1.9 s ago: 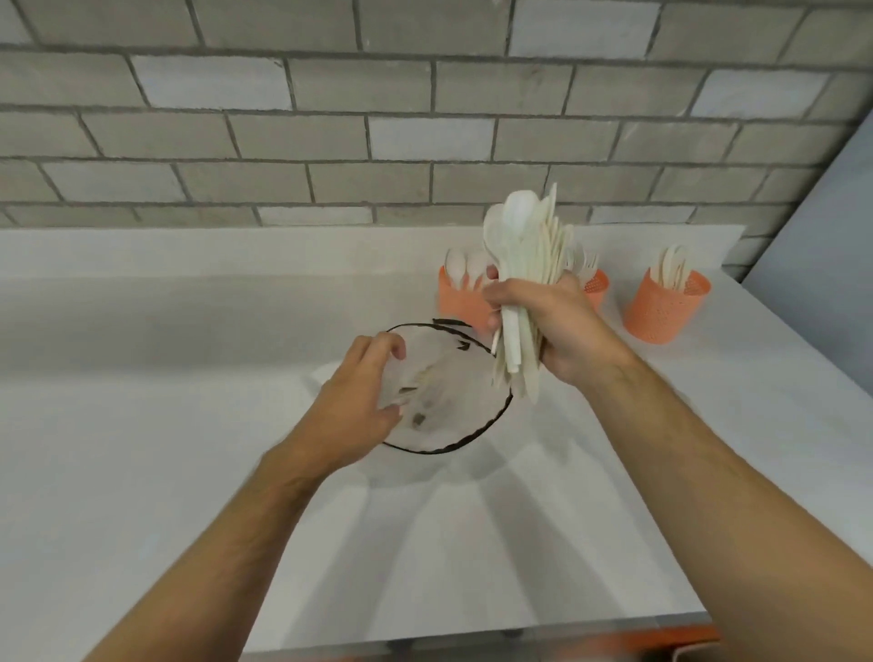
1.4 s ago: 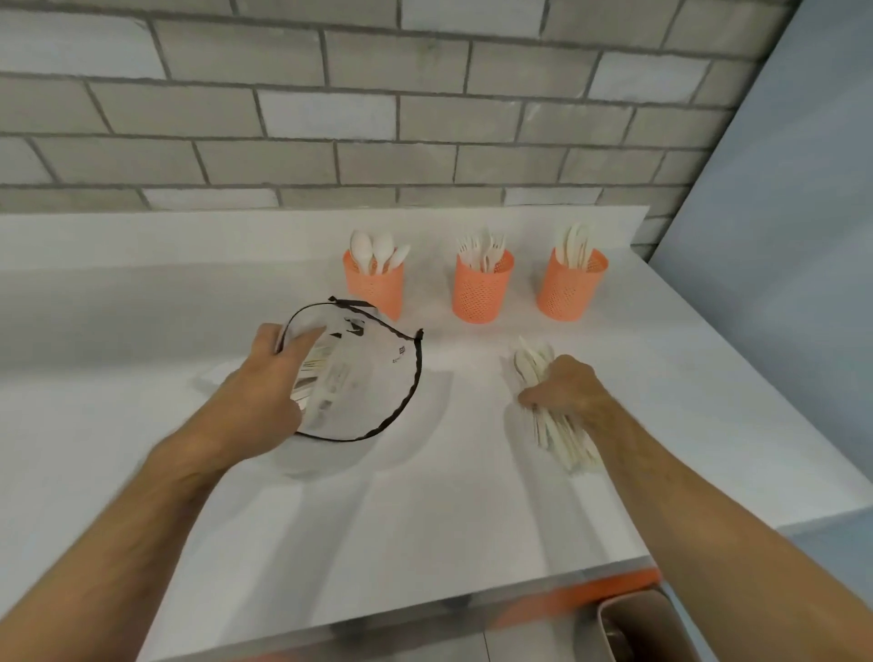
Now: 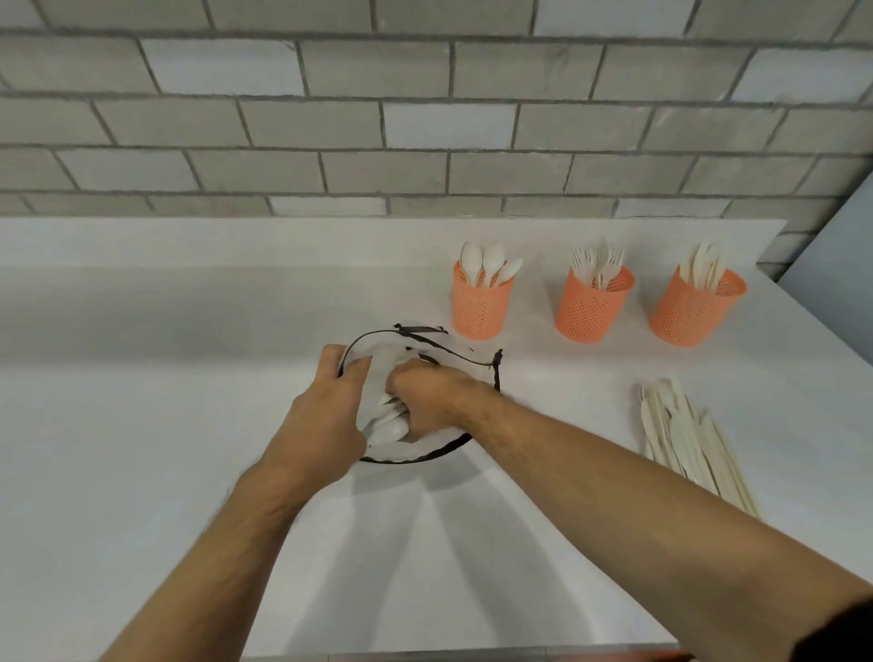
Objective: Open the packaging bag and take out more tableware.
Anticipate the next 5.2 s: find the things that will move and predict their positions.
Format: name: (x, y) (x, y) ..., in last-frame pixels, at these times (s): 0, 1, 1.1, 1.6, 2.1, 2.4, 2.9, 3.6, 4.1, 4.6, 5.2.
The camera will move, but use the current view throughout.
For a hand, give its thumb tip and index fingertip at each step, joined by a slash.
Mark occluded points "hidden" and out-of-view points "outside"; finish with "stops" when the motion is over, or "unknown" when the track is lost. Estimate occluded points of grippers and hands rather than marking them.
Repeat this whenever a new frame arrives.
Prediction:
translucent bag with black zipper: (416, 393) (416, 401) (412, 408) (442, 397) (443, 394) (446, 398) (448, 399) (423, 396) (420, 398) (419, 397) (420, 413)
bundle of white plastic cutlery: (387, 420) (389, 372) (399, 344) (629, 327) (642, 453) (628, 425) stops
bundle of white spoons and forks: hidden hidden hidden (406, 405) (406, 405) (406, 405) (406, 405) (406, 405) (391, 414) (391, 399) (390, 403)
left hand: (349, 426)/(377, 364) (328, 408)/(355, 377) (339, 406)/(373, 361) (357, 413)/(376, 360) (366, 416)/(386, 348) (363, 425)/(387, 346) (357, 425)/(412, 353) (324, 423)/(385, 353) (344, 413)/(368, 359) (336, 433)/(361, 362) (338, 409)/(361, 361)
right hand: (394, 433)/(396, 414) (391, 399)/(399, 388) (389, 394)/(394, 375) (571, 312)/(592, 295) (610, 429)/(627, 417) (641, 395)/(646, 396) (415, 433)/(392, 376) (413, 435)/(404, 392) (392, 428)/(400, 415) (416, 419)/(417, 406) (422, 417)/(415, 417)

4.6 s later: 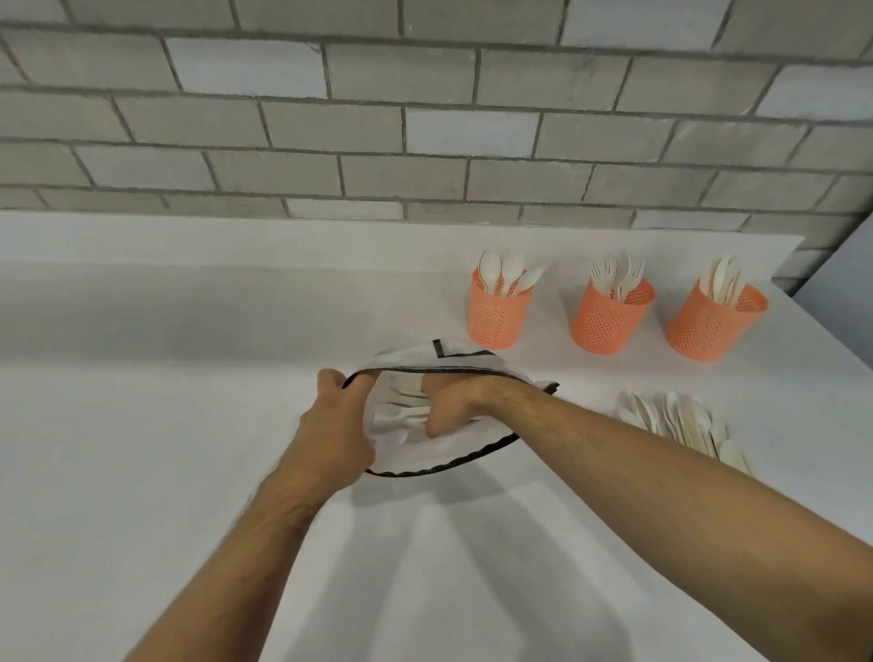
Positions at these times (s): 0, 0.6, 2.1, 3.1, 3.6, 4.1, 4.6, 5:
translucent bag with black zipper: (439, 407) (438, 422) (422, 427) (366, 386) (395, 403) (305, 383) (320, 377) (303, 397)
bundle of white spoons and forks: (406, 407) (407, 411) (417, 391) (583, 343) (766, 409) (750, 471) stops
left hand: (355, 442)/(381, 370) (358, 417)/(382, 369) (341, 411)/(380, 399) (300, 429)/(317, 379) (329, 489)/(407, 412) (371, 458)/(355, 366) (404, 455)/(383, 403) (512, 463)/(516, 445)
right hand: (435, 429)/(435, 415) (442, 428)/(435, 427) (412, 423)/(407, 402) (538, 337)/(547, 335) (729, 422)/(735, 416) (741, 440)/(764, 443) (711, 442)/(761, 421) (805, 459)/(801, 424)

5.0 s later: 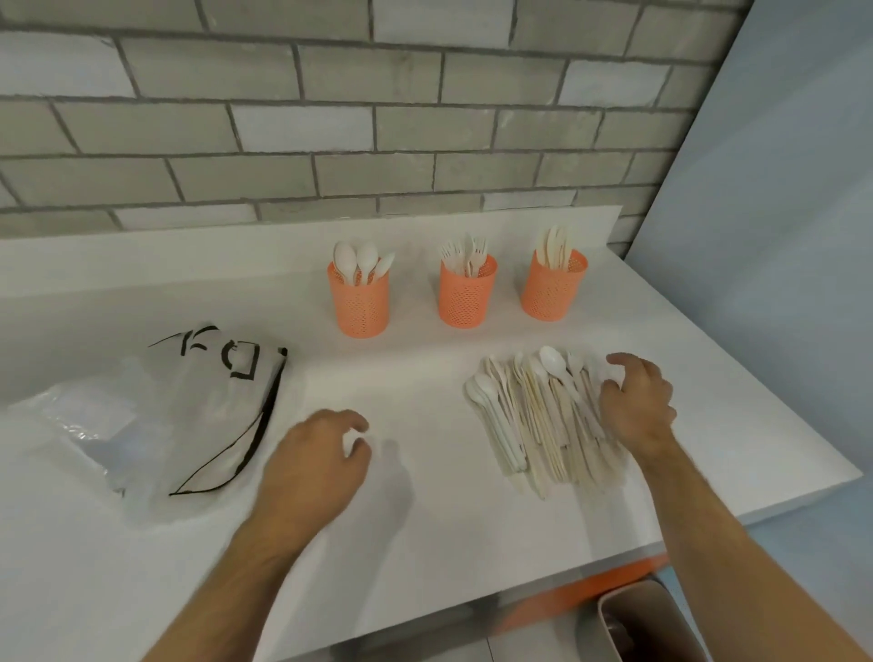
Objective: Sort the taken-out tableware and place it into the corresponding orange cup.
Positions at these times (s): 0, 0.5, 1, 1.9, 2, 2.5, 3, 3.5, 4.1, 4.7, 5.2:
bunch of white plastic forks: hidden (596, 396) (602, 387) (608, 349) (606, 339) (561, 314) (506, 317) (461, 309) (429, 290) (350, 306) (360, 299)
white plastic spoon: hidden hidden hidden hidden hidden hidden (499, 300) (465, 308) (455, 265) (382, 183) (352, 238)
left hand: (363, 439)/(370, 422) (594, 395)/(578, 394) (587, 396)/(567, 388) (614, 367)/(610, 370) (607, 349)/(596, 354) (578, 322)/(596, 314) (533, 336)/(533, 317) (491, 339)/(491, 309) (447, 299)/(458, 288) (373, 315)/(370, 291) (378, 310)/(390, 307)
right hand: (613, 386)/(611, 358) (594, 389)/(626, 400) (600, 400)/(620, 390) (599, 348)/(578, 356) (599, 339)/(577, 342) (583, 286)/(557, 306) (543, 281)/(555, 285) (465, 329)/(474, 337) (457, 267)/(455, 281) (382, 192)/(373, 195) (394, 227)/(380, 223)

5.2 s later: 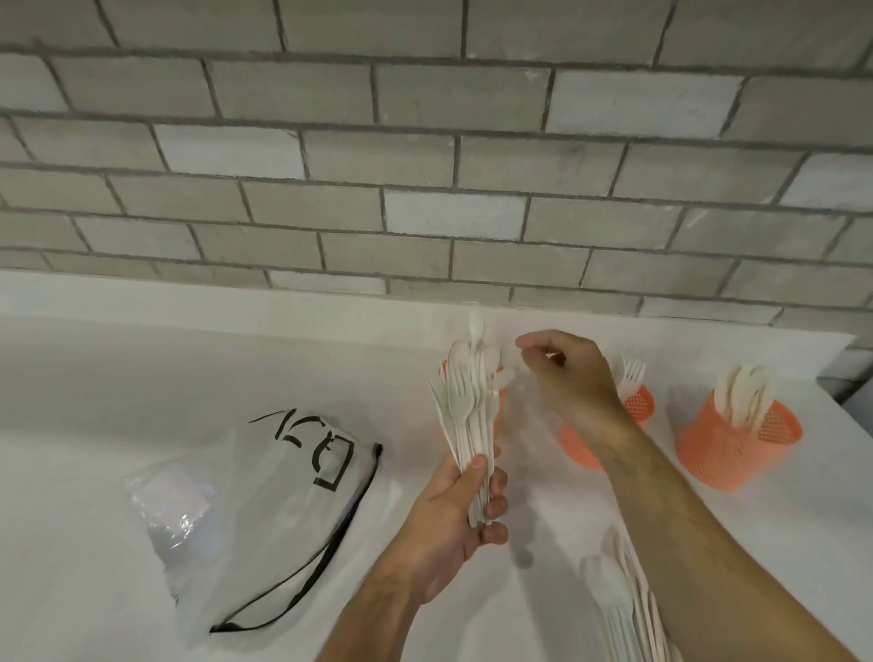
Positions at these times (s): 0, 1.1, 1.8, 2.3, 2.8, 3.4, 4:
bunch of white plastic forks: (471, 437) (658, 315) (625, 385) stops
white plastic spoon: (476, 338) (476, 338) (476, 338) (476, 338) (476, 338) (477, 351) (483, 373)
left hand: (490, 458)/(506, 454) (631, 404)/(584, 365) (640, 405)/(611, 375) (613, 405)/(595, 381) (462, 411)/(466, 396) (455, 405)/(463, 393) (465, 421)/(464, 392)
right hand: (530, 348)/(513, 340) (634, 330)/(628, 328) (661, 349)/(674, 330) (644, 362)/(637, 350) (496, 336)/(495, 329) (461, 361)/(482, 329) (513, 337)/(500, 337)

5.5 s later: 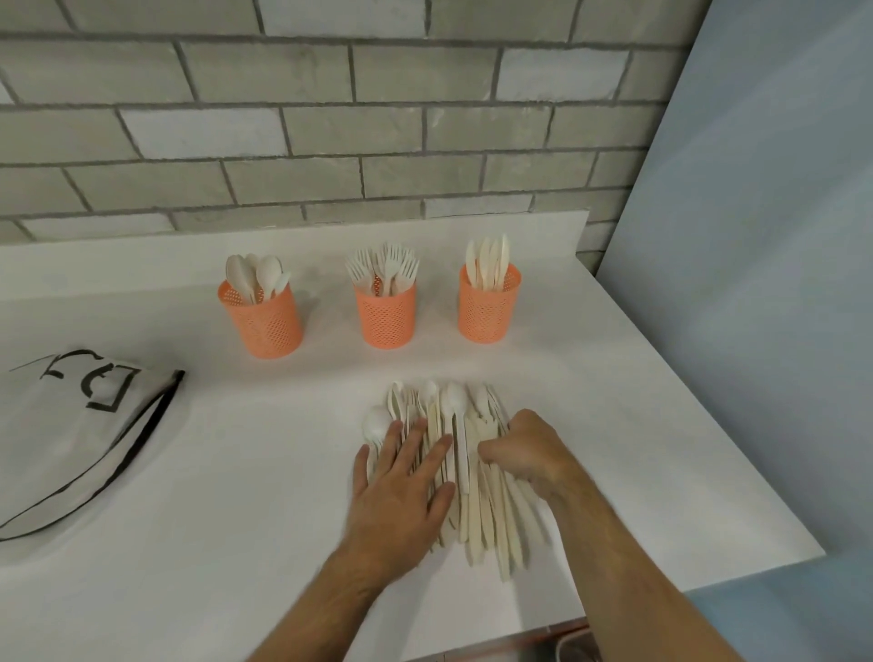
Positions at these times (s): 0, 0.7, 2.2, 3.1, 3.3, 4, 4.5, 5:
bunch of mostly plastic knives: (491, 478) (490, 379) (362, 314) (430, 273) (436, 270) (408, 285) (381, 291) (244, 321)
white plastic knife: hidden hidden (385, 316) (449, 257) (452, 256) (493, 258) (483, 244) hidden
white plastic spoon: hidden (505, 308) (389, 258) (434, 232) (450, 231) (423, 248) (399, 251) (279, 282)
left hand: (450, 479)/(447, 423) (507, 433)/(498, 378) (372, 334)/(392, 325) (437, 296)/(459, 284) (444, 276)/(464, 285) (423, 297)/(429, 300) (400, 308)/(403, 294) (260, 322)/(277, 325)
right hand: (486, 457)/(496, 451) (481, 354)/(468, 367) (384, 341)/(378, 348) (447, 281)/(448, 287) (452, 278)/(453, 284) (498, 233)/(496, 239) (391, 265)/(402, 269) (278, 290)/(278, 307)

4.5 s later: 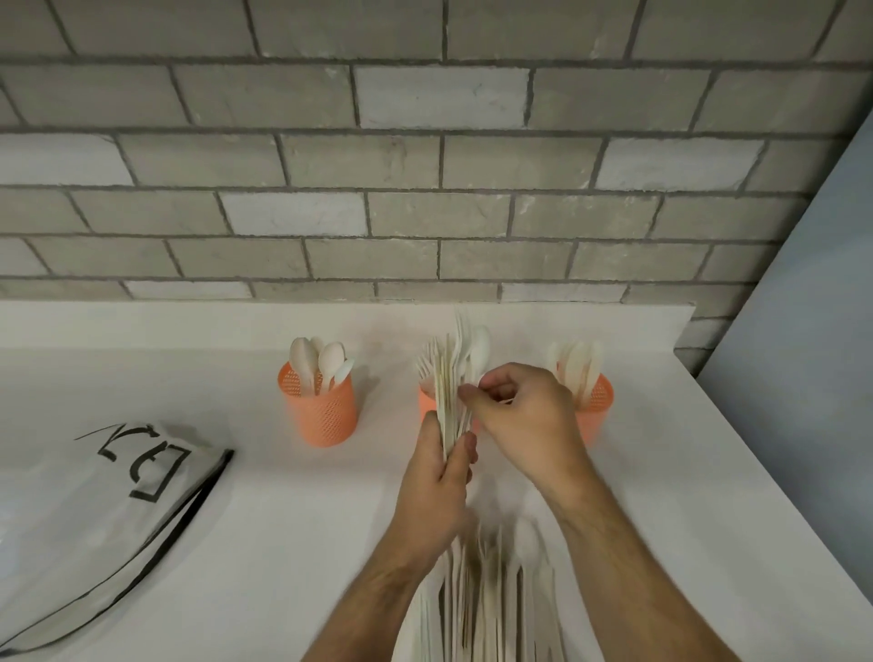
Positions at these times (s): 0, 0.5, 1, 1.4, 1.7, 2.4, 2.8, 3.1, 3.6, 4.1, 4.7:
bunch of mostly plastic knives: (449, 410) (295, 430) (208, 432) (256, 438) (295, 446) (340, 459) (344, 453) (349, 442) (368, 437) (348, 441) (390, 448)
white plastic spoon: (475, 366) (337, 391) (313, 362) hidden hidden hidden hidden hidden hidden hidden hidden
pair of white plastic forks: hidden hidden (214, 369) (283, 386) (313, 401) (399, 408) (481, 315) (456, 367) hidden hidden hidden
white plastic fork: hidden hidden hidden hidden hidden (363, 394) (357, 388) (366, 373) (401, 384) (458, 369) hidden
left hand: (468, 433)/(473, 416) (311, 434)/(329, 438) (231, 442)/(227, 454) (271, 446)/(296, 438) (310, 457)/(332, 457) (355, 468)/(375, 452) (364, 461)/(375, 450) (367, 448)/(381, 440) (385, 443)/(399, 448) (368, 434)/(356, 469) (387, 439)/(405, 467)
right hand: (463, 383)/(475, 387) (335, 399)/(332, 421) (312, 353)/(323, 341) (276, 392)/(273, 413) (291, 420)/(296, 427) (383, 412)/(372, 427) (466, 329)/(467, 333) (453, 361)/(474, 335) (392, 407)/(396, 414) (471, 365)/(474, 358) (418, 411)/(408, 424)

